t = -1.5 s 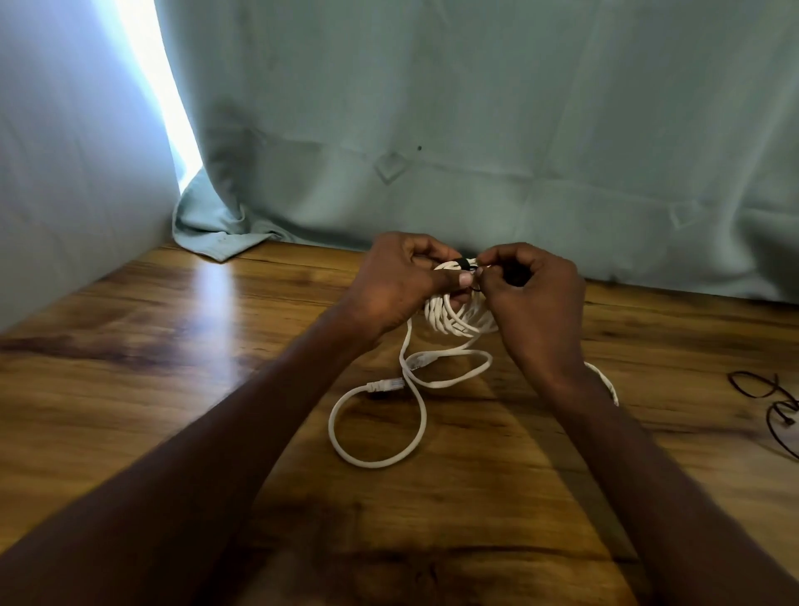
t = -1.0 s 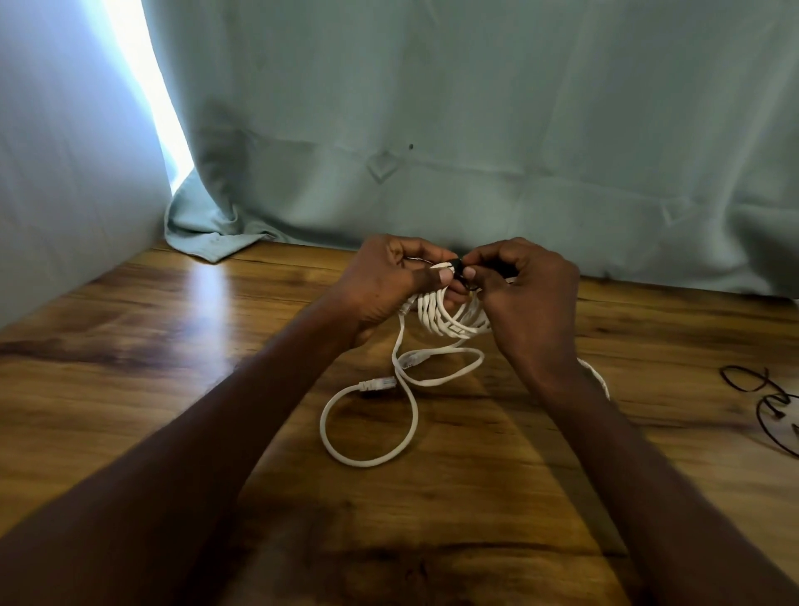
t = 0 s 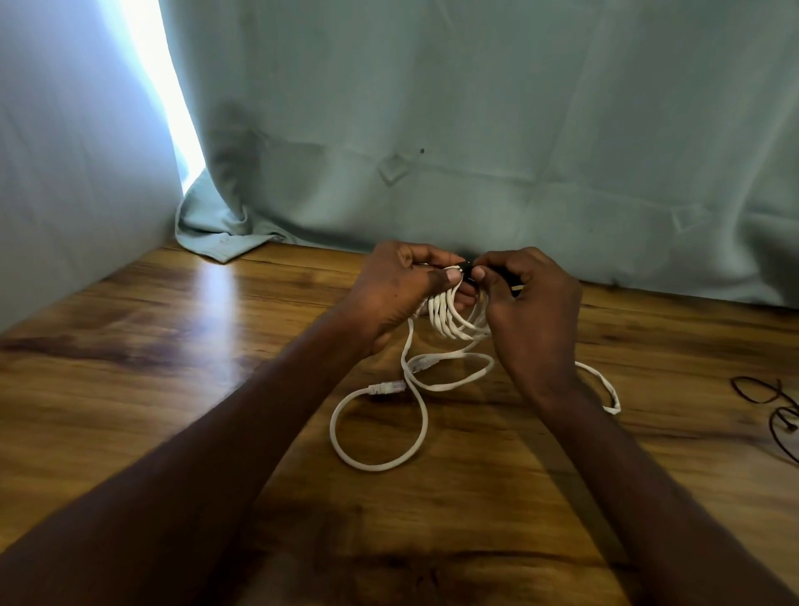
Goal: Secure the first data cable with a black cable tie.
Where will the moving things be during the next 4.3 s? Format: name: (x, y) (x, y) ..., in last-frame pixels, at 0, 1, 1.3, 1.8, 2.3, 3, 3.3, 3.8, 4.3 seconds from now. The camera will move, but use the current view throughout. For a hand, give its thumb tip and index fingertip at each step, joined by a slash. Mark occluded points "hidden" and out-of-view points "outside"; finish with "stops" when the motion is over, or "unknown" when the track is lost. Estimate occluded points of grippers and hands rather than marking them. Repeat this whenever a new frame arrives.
coiled white data cable: (456, 310) (457, 300) (454, 289) (463, 285) (463, 295) (464, 307) (455, 303) (461, 310) (458, 305)
black cable tie: (467, 269) (469, 260) (464, 253) (460, 251) (462, 260) (470, 265) (460, 263) (470, 267) (458, 269)
left hand: (450, 280)/(455, 269) (454, 274)/(461, 261) (450, 267)/(455, 250) (448, 265)/(454, 251) (448, 272)/(454, 260) (458, 274)/(460, 264) (449, 273)/(452, 261) (459, 277)/(461, 267) (448, 277)/(451, 269)
right hand: (485, 269)/(479, 258) (492, 268)/(491, 244) (485, 256)/(488, 243) (501, 247)/(498, 233) (480, 262)/(485, 249) (486, 260)/(491, 251) (479, 266)/(475, 249) (486, 269)/(482, 267) (488, 259)/(481, 261)

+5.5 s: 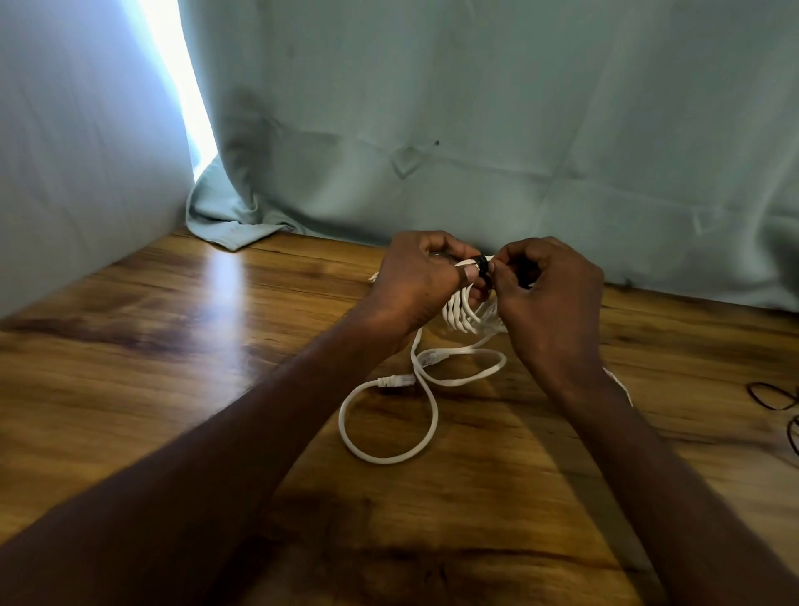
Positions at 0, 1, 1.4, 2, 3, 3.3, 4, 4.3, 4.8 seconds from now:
coiled white data cable: (471, 306) (473, 306) (471, 307) (470, 297) (482, 297) (464, 290) (487, 294) (487, 289) (482, 272)
black cable tie: (482, 265) (484, 265) (486, 267) (487, 259) (482, 261) (464, 261) (483, 260) (485, 251) (491, 239)
left hand: (470, 272)/(472, 260) (475, 272)/(473, 262) (472, 276)/(474, 262) (472, 269)/(476, 255) (468, 266)/(479, 255) (448, 270)/(457, 258) (476, 270)/(479, 251) (483, 267)/(485, 243) (479, 261)/(482, 256)
right hand: (498, 260)/(496, 256) (506, 257)/(504, 231) (499, 263)/(494, 257) (504, 263)/(499, 257) (487, 262)/(486, 250) (449, 296)/(452, 281) (516, 238)/(497, 230) (512, 246)/(486, 250) (519, 251)/(490, 240)

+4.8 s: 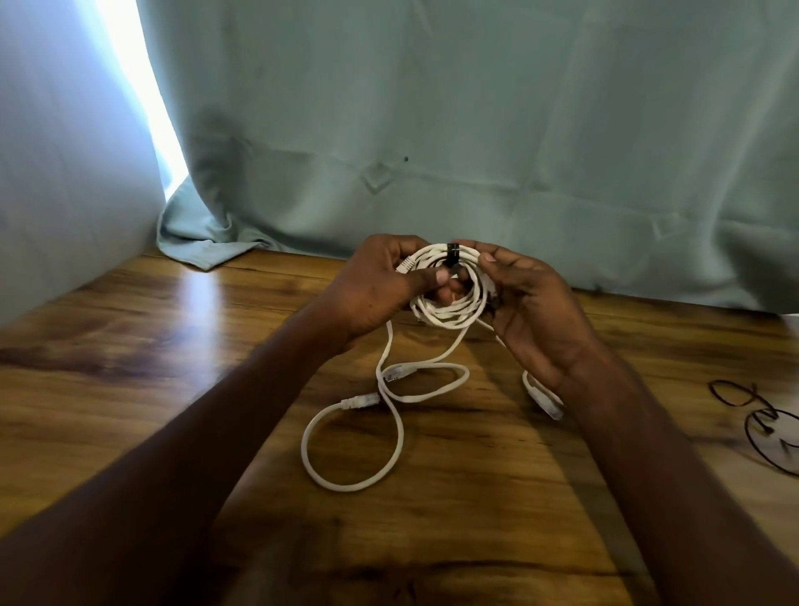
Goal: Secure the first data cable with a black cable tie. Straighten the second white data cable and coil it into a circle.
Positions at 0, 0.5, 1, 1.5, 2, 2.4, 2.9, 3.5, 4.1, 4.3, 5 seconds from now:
coiled white data cable: (444, 286) (448, 275) (444, 270) (447, 266) (633, 344) (740, 493) (668, 444) (692, 467) stops
black cable tie: (453, 254) (463, 243) (459, 239) (461, 234) (605, 340) (724, 499) (690, 477) (658, 458) stops
twisted white data cable: (527, 377) (527, 377) (527, 377) (527, 377) (527, 377) (527, 377) (527, 377) (446, 372) (387, 278) (403, 258) (392, 223)
left hand: (445, 275)/(448, 270) (442, 280)/(442, 265) (421, 245)/(442, 256) (425, 244)/(451, 249) (483, 292)/(487, 274) (546, 372)/(571, 348) (518, 357)/(533, 332) (425, 376)/(390, 353) (355, 270)/(356, 270) (361, 261)/(356, 263) (321, 207)/(309, 234)
right hand: (484, 264)/(456, 254) (478, 278)/(469, 254) (475, 258)/(458, 244) (483, 251)/(455, 235) (612, 380)/(602, 341) (738, 438)/(728, 414) (625, 423)/(646, 414) (473, 325)/(471, 320) (422, 264)/(418, 264) (377, 299)/(370, 295) (437, 262)/(423, 273)

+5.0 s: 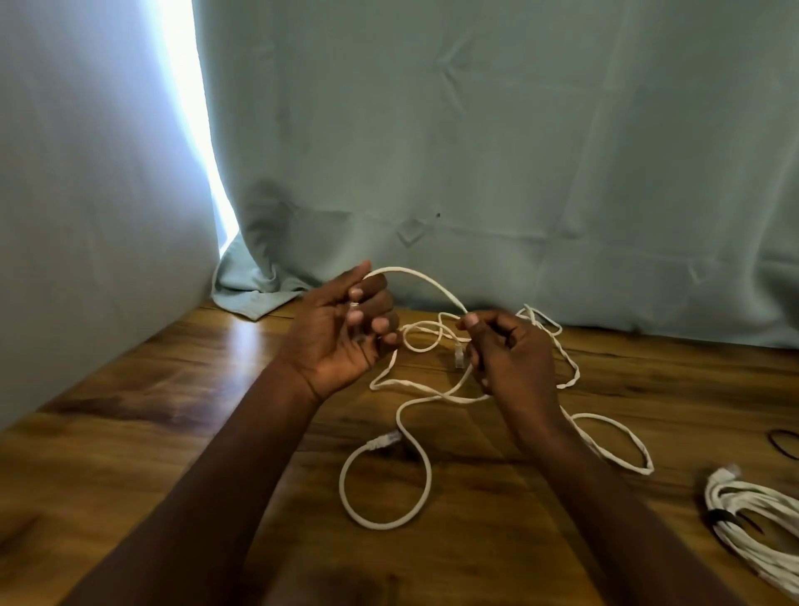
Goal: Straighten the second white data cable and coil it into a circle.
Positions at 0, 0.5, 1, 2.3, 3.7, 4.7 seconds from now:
twisted white data cable: (437, 286) (389, 320) (397, 326) (431, 285) (448, 305) (414, 510)
left hand: (368, 269)/(360, 295) (280, 243)/(295, 252) (380, 259)/(389, 296) (353, 271)/(381, 255) (402, 318)/(399, 347) (375, 273)/(389, 301)
right hand: (475, 315)/(462, 325) (400, 358)/(387, 338) (415, 334)/(398, 318) (421, 349)/(423, 310) (491, 299)/(483, 275) (386, 378)/(364, 366)

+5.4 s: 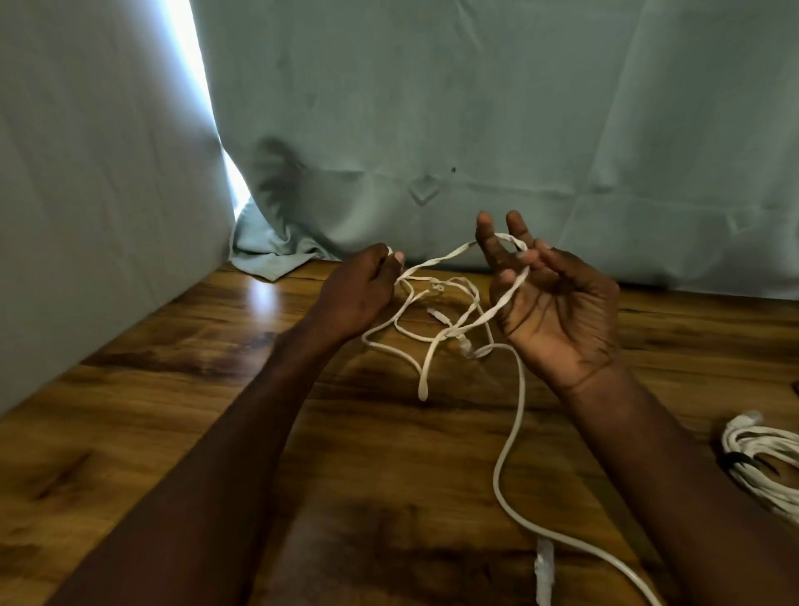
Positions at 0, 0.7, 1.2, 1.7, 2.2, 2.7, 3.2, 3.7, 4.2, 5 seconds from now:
twisted white data cable: (481, 244) (485, 244) (495, 261) (496, 250) (467, 261) (474, 218) (522, 219) (494, 191) (541, 250) (539, 260)
left hand: (403, 253)/(394, 280) (430, 271)/(421, 288) (391, 277)/(375, 280) (354, 260)/(346, 274) (381, 253)/(376, 275) (447, 287)/(439, 301) (380, 266)/(375, 276) (389, 230)/(388, 255) (457, 292)/(436, 296) (447, 292)/(432, 305)
right hand: (528, 249)/(501, 214) (511, 260)/(501, 243) (539, 247)/(532, 216) (554, 242)/(562, 195) (440, 316)/(506, 227) (459, 290)/(514, 225) (622, 242)/(619, 231) (508, 285)/(507, 274) (521, 307)/(511, 300) (462, 359)/(460, 343)

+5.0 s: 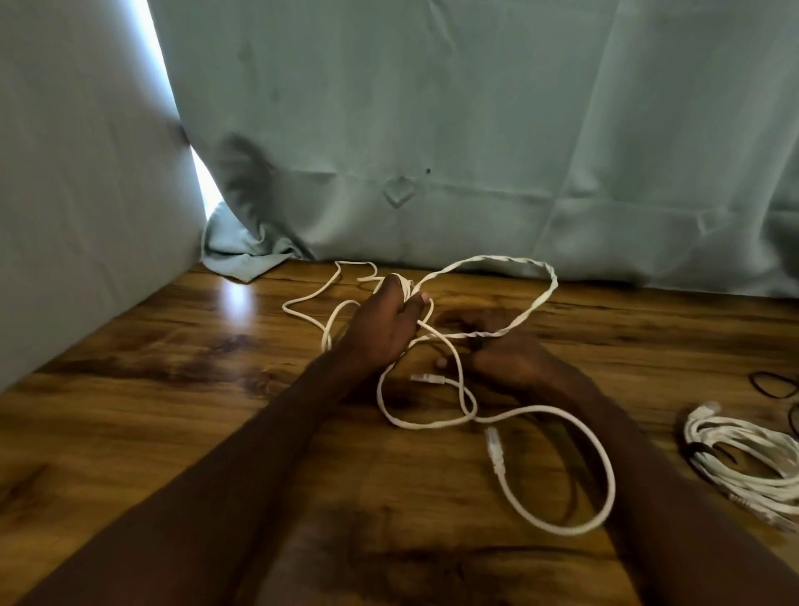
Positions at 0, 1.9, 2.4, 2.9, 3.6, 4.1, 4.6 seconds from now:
twisted white data cable: (512, 260) (437, 172) (578, 356) (390, 247) (421, 269) (431, 285) (423, 268)
left hand: (423, 292)/(409, 305) (349, 263)/(327, 258) (525, 339)/(506, 338) (415, 265)/(412, 277) (333, 289)/(322, 291) (372, 279)/(375, 280) (373, 265)/(362, 263)
right hand: (438, 359)/(435, 343) (500, 334)/(509, 338) (514, 345)/(511, 336) (522, 323)/(537, 331) (456, 376)/(445, 345) (500, 324)/(518, 321) (543, 283)/(535, 250)

